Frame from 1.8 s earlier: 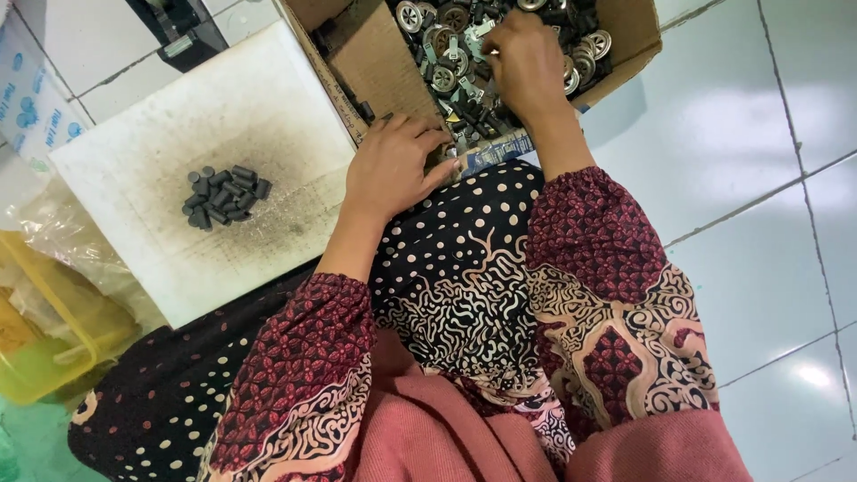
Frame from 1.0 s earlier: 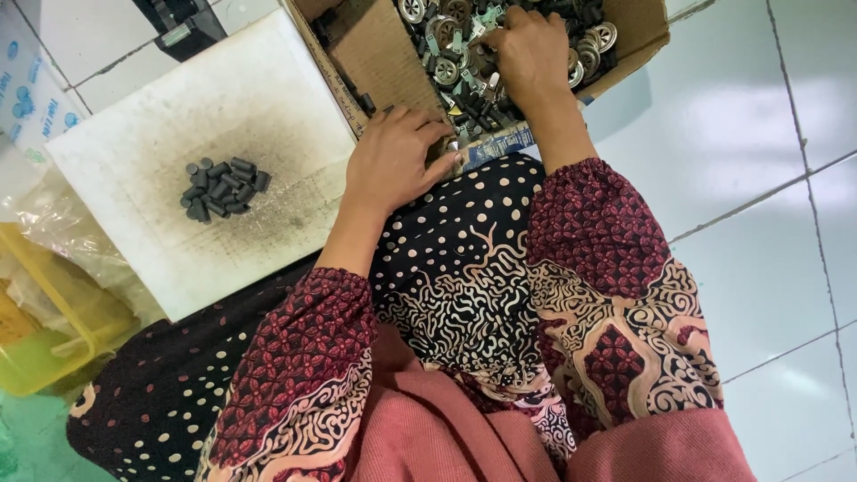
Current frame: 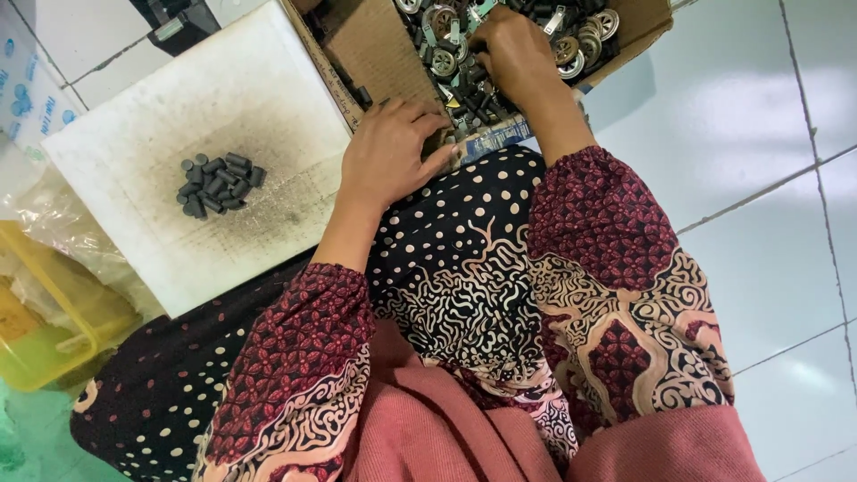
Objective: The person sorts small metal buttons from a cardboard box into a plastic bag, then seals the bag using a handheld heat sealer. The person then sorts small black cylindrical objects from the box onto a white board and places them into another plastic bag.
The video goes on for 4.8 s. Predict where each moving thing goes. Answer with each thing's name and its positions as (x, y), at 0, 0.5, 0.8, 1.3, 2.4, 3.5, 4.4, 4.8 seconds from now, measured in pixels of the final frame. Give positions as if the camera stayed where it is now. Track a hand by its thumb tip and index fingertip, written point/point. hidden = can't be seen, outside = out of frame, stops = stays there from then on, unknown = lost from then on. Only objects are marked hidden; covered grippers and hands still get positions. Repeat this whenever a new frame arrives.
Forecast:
left hand: (457, 145)/(447, 119) (458, 145)/(446, 119) (457, 144)/(445, 118) (456, 144)/(446, 118) (454, 143)/(445, 118) (419, 132)/(418, 85) (173, 263)/(143, 234) (178, 273)/(134, 250)
right hand: (477, 57)/(474, 44) (470, 68)/(468, 42) (469, 63)/(471, 52) (475, 66)/(472, 58) (472, 72)/(469, 62) (476, 38)/(483, 11) (203, 248)/(193, 242) (215, 234)/(197, 232)

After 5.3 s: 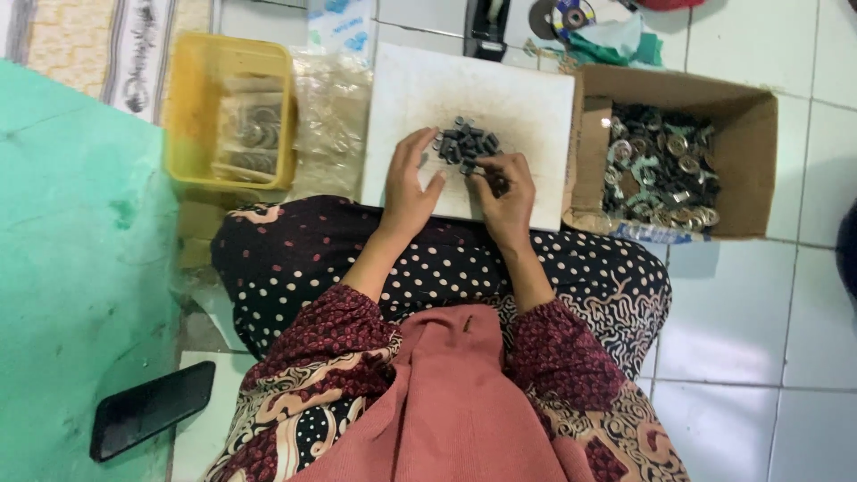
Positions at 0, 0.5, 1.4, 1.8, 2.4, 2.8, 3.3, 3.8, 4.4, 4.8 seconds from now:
clear plastic bag: hidden hidden (316, 113) (314, 103) (374, 256) (469, 311) (486, 291) (472, 281) (451, 325) (435, 351)
left hand: (441, 172)/(436, 126) (358, 186)/(355, 181) (346, 167)/(348, 155) (333, 154)/(348, 137) (366, 210)/(379, 210) (479, 300)/(485, 276) (509, 280)/(479, 278) (479, 268)/(475, 251) (484, 348)/(480, 298) (476, 298)/(472, 285)
right hand: (472, 172)/(478, 159) (395, 127)/(392, 112) (329, 112)/(327, 96) (355, 71)/(358, 54) (407, 335)/(408, 295) (527, 250)/(542, 230) (537, 272)/(553, 270) (494, 272)/(503, 263) (479, 304)/(490, 312) (470, 355)/(483, 336)

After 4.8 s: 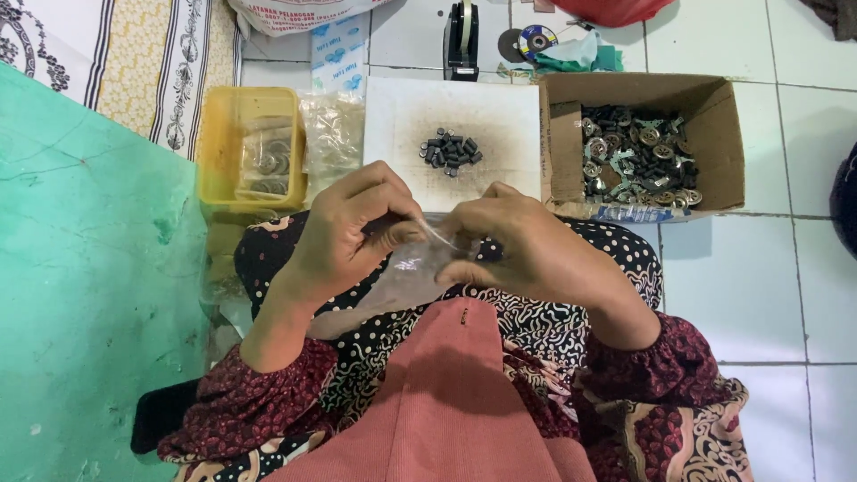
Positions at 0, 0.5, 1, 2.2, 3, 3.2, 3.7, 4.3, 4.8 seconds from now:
clear plastic bag: (404, 274) (405, 199) (370, 151) (388, 153) (416, 148) (439, 139) (455, 137) (440, 147) (437, 155)
bunch of small black cylinders: (451, 150) (451, 150) (451, 150) (447, 156) (519, 150) (525, 112) (491, 82) (466, 90) (456, 121)
left hand: (428, 222)/(428, 218) (348, 234)/(353, 191) (401, 199)/(394, 180) (372, 154)/(369, 138) (399, 152)/(401, 134) (414, 138)/(421, 120) (428, 119)/(439, 100) (420, 125)/(428, 106) (414, 136)/(422, 116)
right hand: (436, 282)/(444, 263) (492, 197)/(462, 161) (433, 186)/(401, 159) (438, 152)/(441, 144) (540, 128)/(524, 124) (556, 74)/(529, 82) (528, 29)/(488, 59) (486, 34)/(455, 69) (482, 53)/(447, 74)

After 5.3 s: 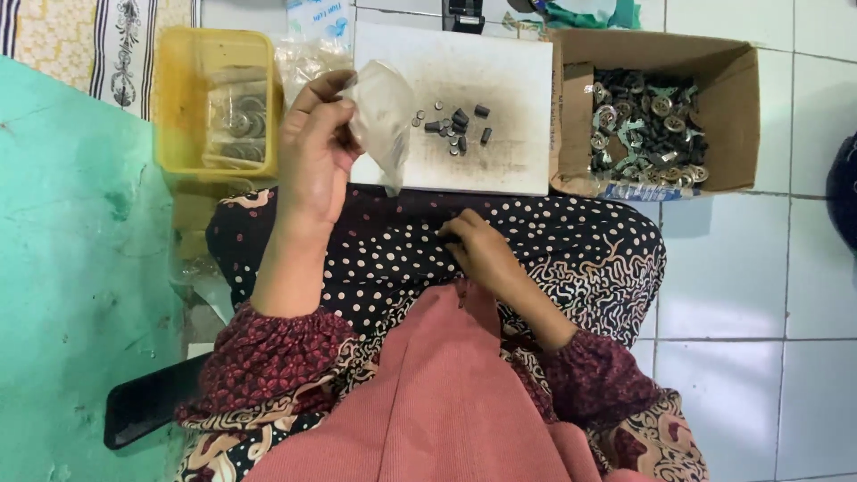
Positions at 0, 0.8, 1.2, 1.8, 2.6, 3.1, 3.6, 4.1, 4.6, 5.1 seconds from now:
clear plastic bag: (382, 123) (409, 115) (425, 116) (444, 122) (460, 126) (435, 130) (406, 134) (351, 96) (431, 96) (464, 108)
bunch of small black cylinders: (458, 126) (450, 131) (449, 136) (515, 131) (487, 77) (393, 187) (407, 182) (366, 142) (470, 138) (500, 152)
left hand: (346, 107)/(348, 80) (378, 98)/(380, 70) (395, 99)/(399, 71) (419, 104)/(427, 78) (441, 102)/(455, 82) (411, 93)/(428, 72) (410, 118)/(402, 91) (364, 111)/(358, 101) (432, 102)/(437, 108) (452, 108)/(467, 112)
right hand: (450, 247)/(441, 233) (433, 141)/(454, 130) (443, 121)/(457, 130) (533, 102)/(511, 107) outside/(473, 47) (427, 175)/(434, 118) (406, 109)/(413, 93) (415, 139)/(394, 122) (467, 145)/(461, 139) (468, 141)/(464, 136)

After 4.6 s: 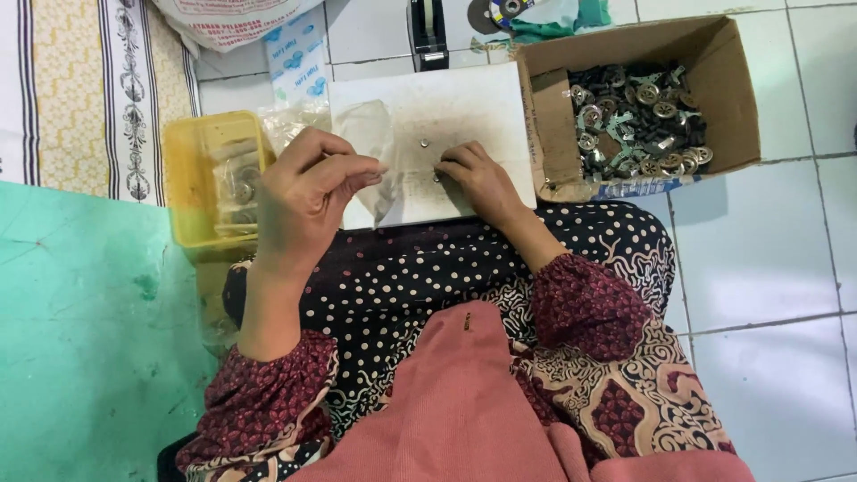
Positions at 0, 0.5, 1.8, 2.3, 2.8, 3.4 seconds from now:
clear plastic bag: (371, 154) (404, 157) (373, 168) (391, 158) (401, 170) (401, 182)
bunch of small black cylinders: (383, 201) (404, 202) (371, 211) (380, 202) (390, 213) (386, 221)
left hand: (374, 158)/(378, 163) (395, 159)/(406, 162) (368, 169)/(379, 180) (385, 162)/(397, 167) (396, 173)/(408, 180) (396, 185)/(409, 191)
right hand: (448, 171)/(441, 167) (450, 167)/(445, 163) (436, 196)/(470, 133) (417, 167)/(407, 154) (451, 182)/(442, 176) (454, 176)/(449, 172)

